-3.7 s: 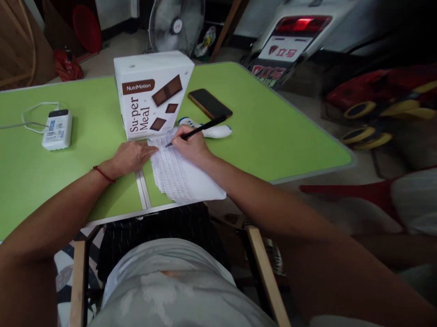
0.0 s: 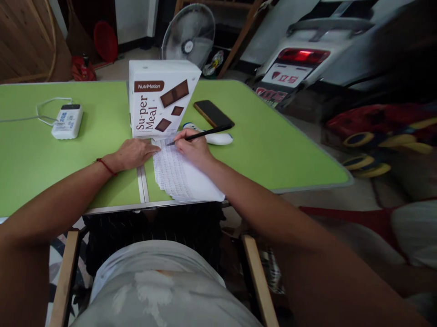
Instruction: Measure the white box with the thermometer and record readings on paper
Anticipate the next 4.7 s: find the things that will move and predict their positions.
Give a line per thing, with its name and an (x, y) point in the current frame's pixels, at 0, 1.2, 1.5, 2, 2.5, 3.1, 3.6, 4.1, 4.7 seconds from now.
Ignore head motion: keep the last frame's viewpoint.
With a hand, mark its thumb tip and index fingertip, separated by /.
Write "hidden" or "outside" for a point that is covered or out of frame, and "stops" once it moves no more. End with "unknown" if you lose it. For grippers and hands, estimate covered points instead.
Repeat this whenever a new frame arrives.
black pen: (197, 135) (196, 135) (196, 135) (198, 136) (200, 133) (200, 133) (205, 130) (202, 134) (198, 135)

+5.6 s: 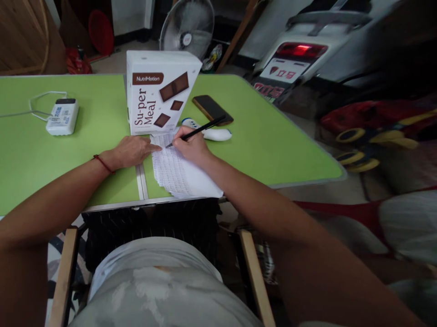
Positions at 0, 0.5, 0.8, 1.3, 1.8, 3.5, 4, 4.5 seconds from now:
white and blue infrared thermometer: (209, 134) (209, 134) (209, 134) (209, 134) (209, 134) (197, 132) (243, 81) (187, 120)
black pen: (196, 132) (196, 131) (197, 130) (197, 129) (198, 129) (159, 162) stops
right hand: (172, 141)/(176, 143) (173, 141)/(177, 142) (172, 141)/(178, 142) (173, 139)/(179, 141) (174, 139)/(179, 141) (196, 135)/(191, 121) (221, 103)/(229, 92) (170, 125)/(168, 124)

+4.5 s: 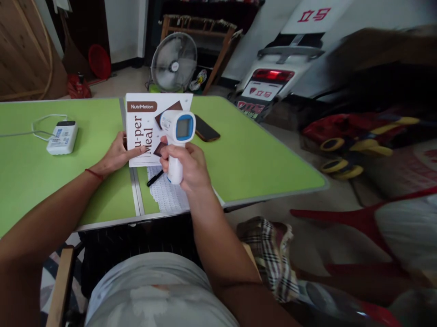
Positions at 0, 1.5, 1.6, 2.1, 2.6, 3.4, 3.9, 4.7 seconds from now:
white Super Meal box: hidden (154, 125) (154, 125) (153, 124) (146, 115) (147, 117) (149, 117) (152, 118)
white and blue infrared thermometer: (178, 142) (167, 141) (167, 141) (167, 141) (194, 156) (179, 156) (181, 156) (182, 162)
black pen: (156, 177) (156, 177) (156, 177) (156, 177) (156, 177) (156, 177) (156, 177) (195, 129)
right hand: (163, 146)/(162, 144) (152, 140)/(155, 145) (152, 140)/(155, 145) (154, 143)/(158, 147) (194, 167)/(189, 155) (179, 165)/(171, 153) (182, 160)/(171, 148) (163, 141)/(171, 140)

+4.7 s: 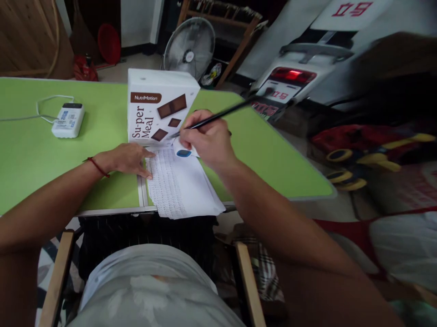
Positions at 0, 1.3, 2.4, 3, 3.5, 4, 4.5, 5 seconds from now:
black pen: (213, 118) (186, 148) stops
left hand: (151, 179)/(153, 155) (147, 174)/(154, 166) stops
right hand: (172, 131)/(181, 131) (162, 152)/(166, 155) stops

